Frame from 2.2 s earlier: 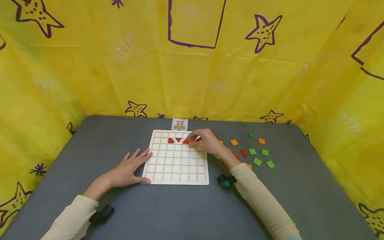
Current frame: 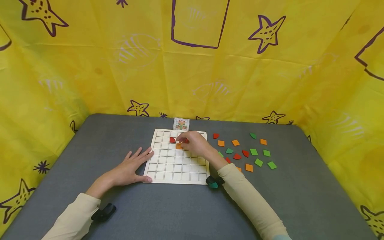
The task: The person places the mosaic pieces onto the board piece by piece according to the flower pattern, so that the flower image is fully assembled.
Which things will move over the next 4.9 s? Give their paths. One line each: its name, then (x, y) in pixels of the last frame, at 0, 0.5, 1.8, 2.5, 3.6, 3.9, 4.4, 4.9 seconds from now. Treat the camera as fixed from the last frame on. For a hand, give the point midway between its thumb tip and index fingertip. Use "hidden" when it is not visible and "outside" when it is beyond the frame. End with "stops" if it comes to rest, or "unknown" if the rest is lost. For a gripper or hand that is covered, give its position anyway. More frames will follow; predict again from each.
orange square tile: (221, 143) hidden (223, 143) (214, 142) (188, 144) stops
right hand: (176, 144) (192, 140) (220, 143) (212, 141) (185, 142) stops

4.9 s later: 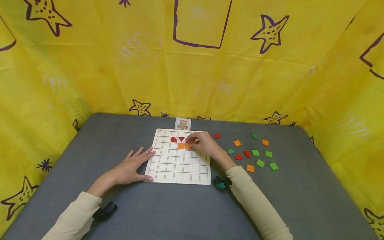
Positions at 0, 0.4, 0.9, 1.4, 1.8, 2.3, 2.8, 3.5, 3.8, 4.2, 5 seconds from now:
orange square tile: (237, 143) (237, 143) (237, 143) (237, 143) (238, 143) (237, 143) (226, 142) (210, 140) (203, 141) (193, 143) (176, 144)
right hand: (185, 144) (195, 141) (215, 139) (232, 141) (236, 142) (235, 140) (225, 139) (207, 137) (199, 138) (189, 140) (173, 142)

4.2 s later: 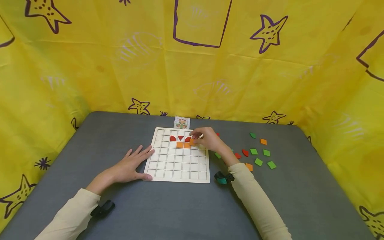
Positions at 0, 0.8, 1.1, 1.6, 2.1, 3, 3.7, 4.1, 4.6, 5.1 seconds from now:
orange square tile: (193, 142) (175, 143) stops
right hand: (189, 139) (172, 141) (168, 141) (167, 142) (168, 143) (181, 139) (212, 135) (227, 134) (251, 136) (262, 141)

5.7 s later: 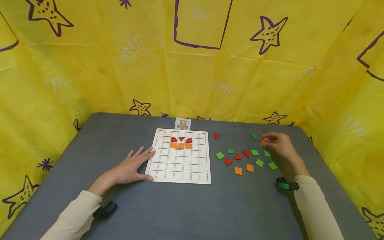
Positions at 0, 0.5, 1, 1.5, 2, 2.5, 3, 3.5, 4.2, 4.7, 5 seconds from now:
orange square tile: (263, 143) (255, 142) (248, 142) (237, 143) (227, 142) (215, 143) (204, 146) (192, 148) (181, 151) stops
right hand: (263, 141) (255, 140) (247, 140) (236, 140) (225, 140) (212, 141) (200, 145) (188, 147) (176, 150) stops

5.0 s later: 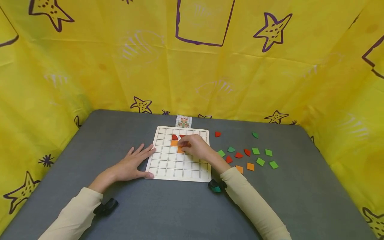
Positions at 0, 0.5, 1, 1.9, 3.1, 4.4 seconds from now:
dark green quarter-circle tile: (231, 149) (231, 149) (231, 149) (231, 149) (215, 145) (189, 151)
right hand: (177, 149) (188, 145) (211, 143) (230, 149) (213, 143) (185, 148)

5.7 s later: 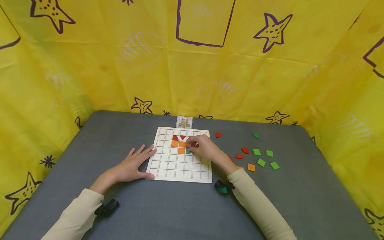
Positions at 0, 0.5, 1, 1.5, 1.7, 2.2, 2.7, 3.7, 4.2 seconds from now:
dark green quarter-circle tile: (256, 135) (256, 135) (256, 135) (256, 135) (256, 135) (257, 136) (255, 136) (229, 137) (211, 137)
right hand: (185, 148) (203, 140) (232, 134) (249, 132) (252, 133) (255, 136) (254, 136) (225, 137) (208, 138)

